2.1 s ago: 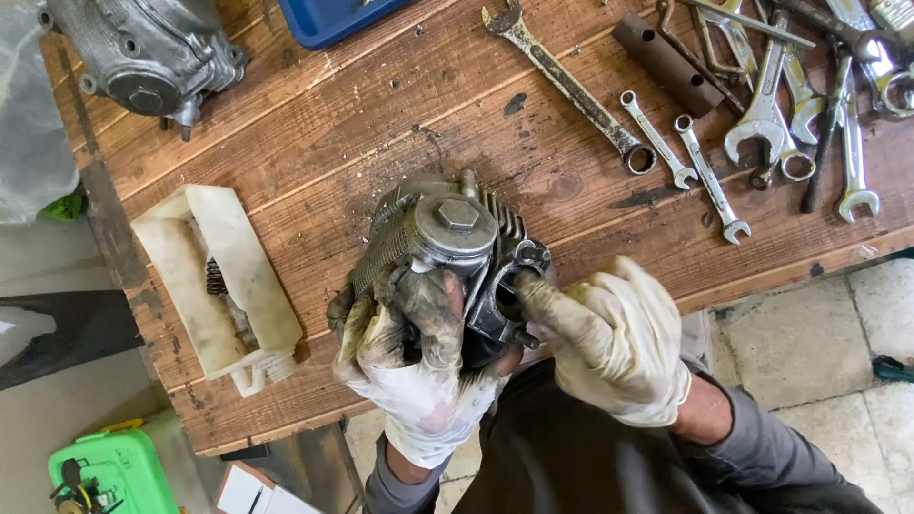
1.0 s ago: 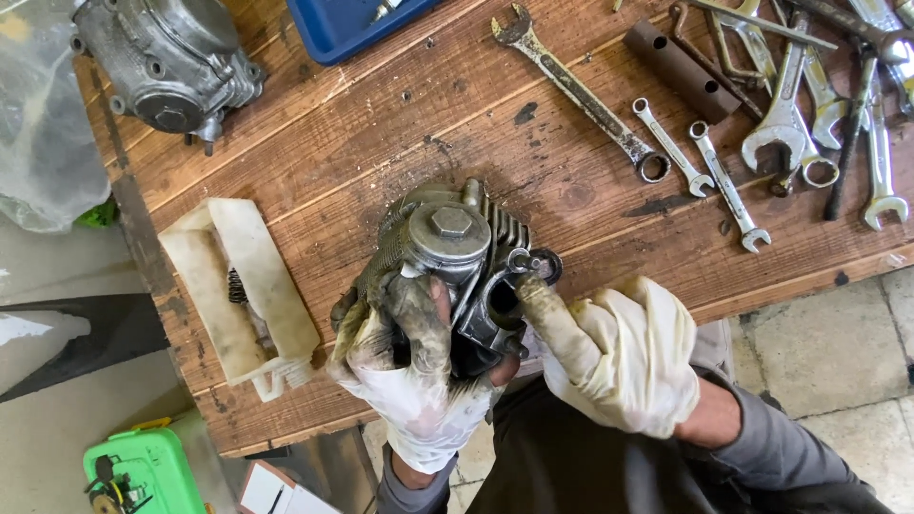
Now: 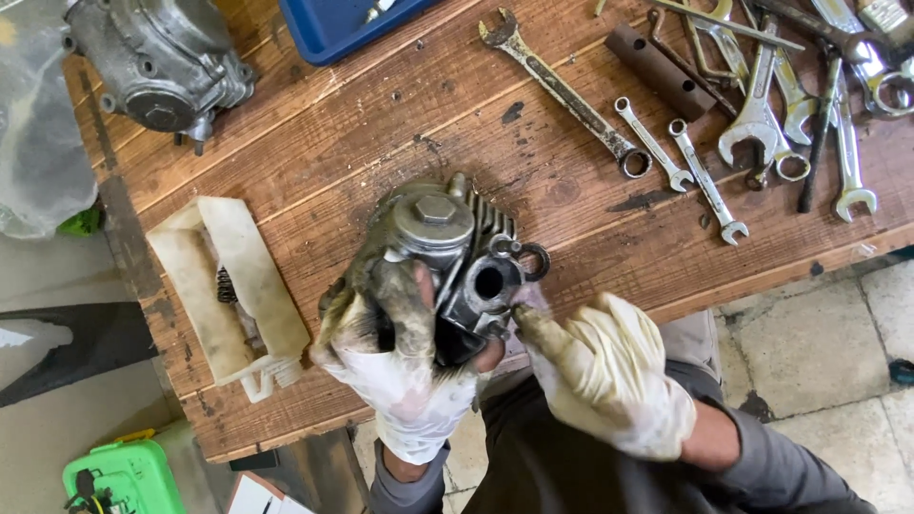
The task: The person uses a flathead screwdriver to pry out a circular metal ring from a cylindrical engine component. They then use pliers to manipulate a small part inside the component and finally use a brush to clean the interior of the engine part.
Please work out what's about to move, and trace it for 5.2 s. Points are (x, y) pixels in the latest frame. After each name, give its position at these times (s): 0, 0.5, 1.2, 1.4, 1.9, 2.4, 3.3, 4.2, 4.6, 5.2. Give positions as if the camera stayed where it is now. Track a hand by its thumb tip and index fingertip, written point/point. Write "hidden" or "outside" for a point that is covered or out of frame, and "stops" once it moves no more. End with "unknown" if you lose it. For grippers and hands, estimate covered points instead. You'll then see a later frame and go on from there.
finned metal cylinder head with round port: (431, 268) (440, 266) (447, 277) (450, 279) (449, 279) (447, 279) (440, 271) stops
small flat metal blade: hidden hidden hidden hidden hidden (524, 285) (535, 290) (508, 291) (503, 308) (497, 299)
left hand: (504, 340)/(411, 270) (519, 337)/(435, 276) (529, 344)/(451, 286) (532, 338)/(459, 290) (522, 351)/(445, 283) (519, 355)/(446, 283) (514, 352)/(442, 282) (514, 340)/(435, 280) (511, 344)/(433, 280) (504, 344)/(430, 273)
right hand: (550, 330)/(535, 311) (542, 319)/(546, 282) (544, 325)/(539, 293) (552, 318)/(555, 293) (499, 355)/(531, 280) (561, 316)/(549, 283) (543, 297)/(536, 274) (527, 305)/(530, 291) (524, 315)/(511, 301) (510, 311)/(504, 298)

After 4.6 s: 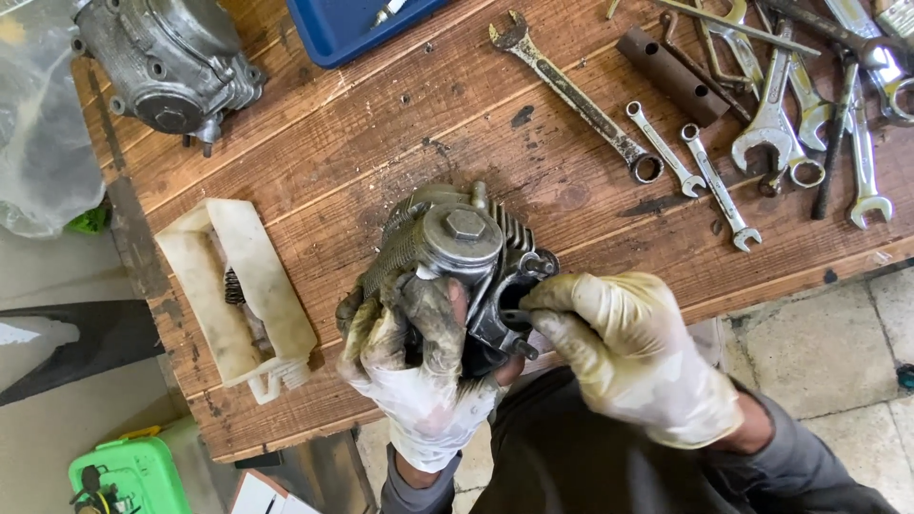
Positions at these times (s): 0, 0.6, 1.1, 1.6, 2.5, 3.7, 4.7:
small flat metal blade: (517, 316) (510, 306) (508, 294) (552, 339) hidden hidden (529, 312)
left hand: (524, 351)/(445, 284) (516, 351)/(442, 278) (502, 356)/(429, 274) (506, 344)/(436, 278) (543, 347)/(479, 304) (518, 350)/(444, 282) (520, 353)/(446, 283)
right hand: (538, 323)/(525, 308) (525, 319)/(518, 305) (548, 301)/(530, 293) (570, 342)/(565, 334) (593, 313)/(572, 287) (563, 329)/(564, 303) (556, 315)/(552, 297)

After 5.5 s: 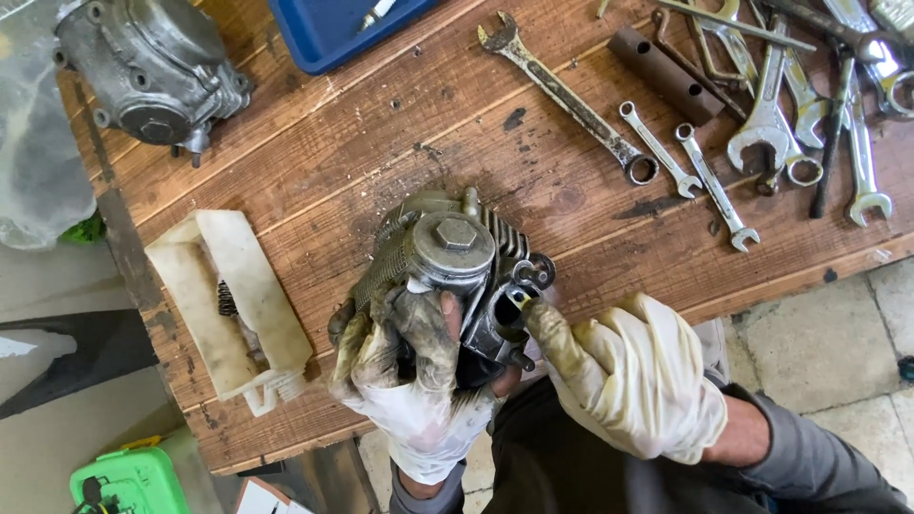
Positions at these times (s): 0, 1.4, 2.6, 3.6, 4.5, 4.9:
finned metal cylinder head with round port: (444, 288) (446, 291) (447, 291) (420, 281) stops
small flat metal blade: (521, 298) (517, 307) (522, 295) hidden (510, 300) (481, 321)
left hand: (521, 366)/(441, 299) (524, 371)/(449, 300) (523, 369)/(448, 301) (494, 368)/(410, 284) (502, 362)/(426, 289) (503, 361)/(426, 287)
right hand: (553, 333)/(546, 309) (547, 342)/(520, 319) (536, 328)/(544, 295) (553, 337)/(553, 331) (542, 300)/(537, 298) (511, 328)/(502, 312)

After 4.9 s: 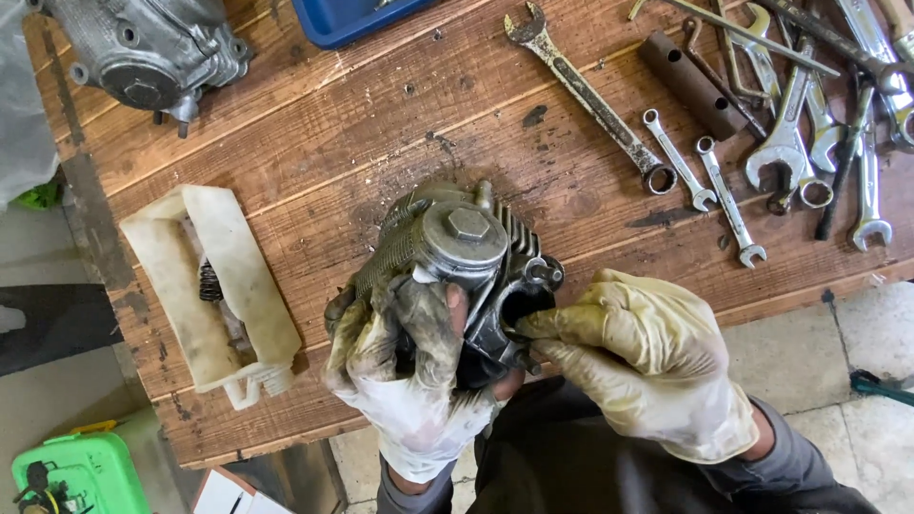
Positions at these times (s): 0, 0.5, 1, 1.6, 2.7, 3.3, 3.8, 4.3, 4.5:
finned metal cylinder head with round port: (450, 283) (440, 286) (445, 295) (449, 296) (454, 302) (453, 302) (456, 301) (452, 284) (452, 286)
small flat metal blade: (514, 331) (515, 330) (516, 329) (522, 332) (548, 337) hidden hidden hidden hidden
left hand: (526, 372)/(450, 290) (507, 380)/(429, 282) (523, 376)/(439, 286) (528, 376)/(443, 289) (523, 376)/(441, 293) (523, 387)/(439, 290) (531, 377)/(455, 294) (526, 367)/(449, 294) (530, 372)/(447, 292)
right hand: (547, 341)/(536, 323) (557, 302)/(556, 283) (538, 340)/(535, 322) (552, 343)/(542, 325) (570, 346)/(570, 346) (537, 354)/(529, 335) (627, 346)/(631, 334) (628, 340)/(640, 301) (611, 336)/(602, 307)

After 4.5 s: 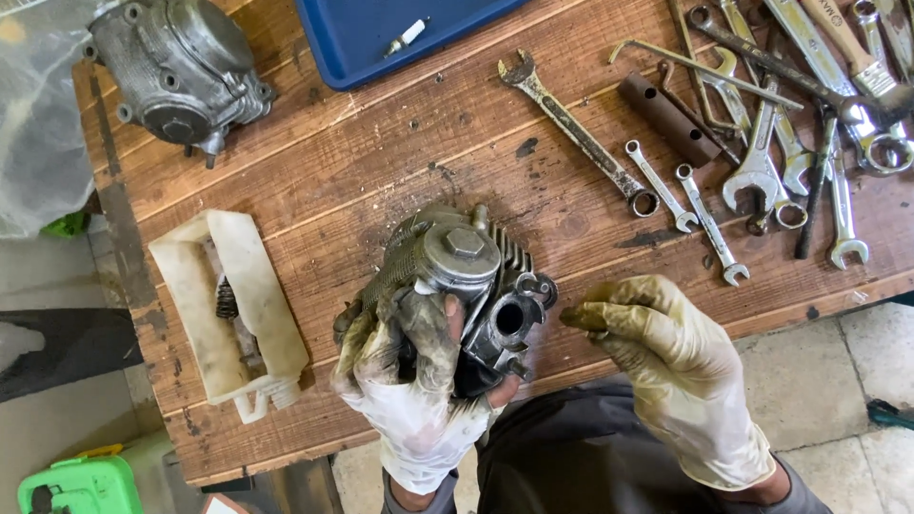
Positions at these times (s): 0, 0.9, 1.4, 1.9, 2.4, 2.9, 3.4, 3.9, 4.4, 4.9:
small flat metal blade: hidden (531, 324) (531, 317) (545, 328) (541, 311) (556, 330) (532, 317) (515, 330) (611, 260) (616, 245)
right hand: (593, 344)/(583, 316) (554, 362)/(558, 339) (548, 355)/(555, 334) (574, 352)/(570, 345) (554, 349)/(553, 333) (571, 378)/(573, 357) (568, 334)/(577, 331) (541, 350)/(546, 329) (629, 266)/(630, 248) (625, 254)/(629, 244)

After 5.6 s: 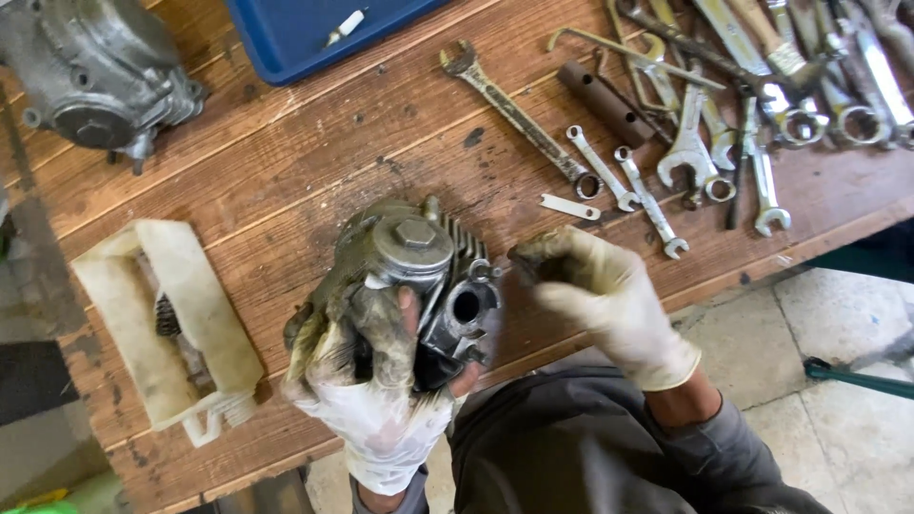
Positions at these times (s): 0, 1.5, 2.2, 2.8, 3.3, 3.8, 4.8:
finned metal cylinder head with round port: (404, 290) (368, 294) stops
dark metal gasket ring: hidden (646, 308) (587, 324) (576, 313) (578, 305) (581, 298) (574, 292)
left hand: (479, 366)/(400, 295) (450, 422)/(320, 364) (566, 342)/(556, 319) (554, 324)/(554, 315) (559, 323)/(560, 311) (564, 318)/(560, 303) (571, 322)/(549, 299)
right hand: (535, 294)/(529, 255) (677, 333)/(629, 271) (584, 358)/(626, 293) (604, 323)/(596, 312) (596, 305)/(595, 310) (584, 321)/(583, 300) (587, 310)/(584, 297)

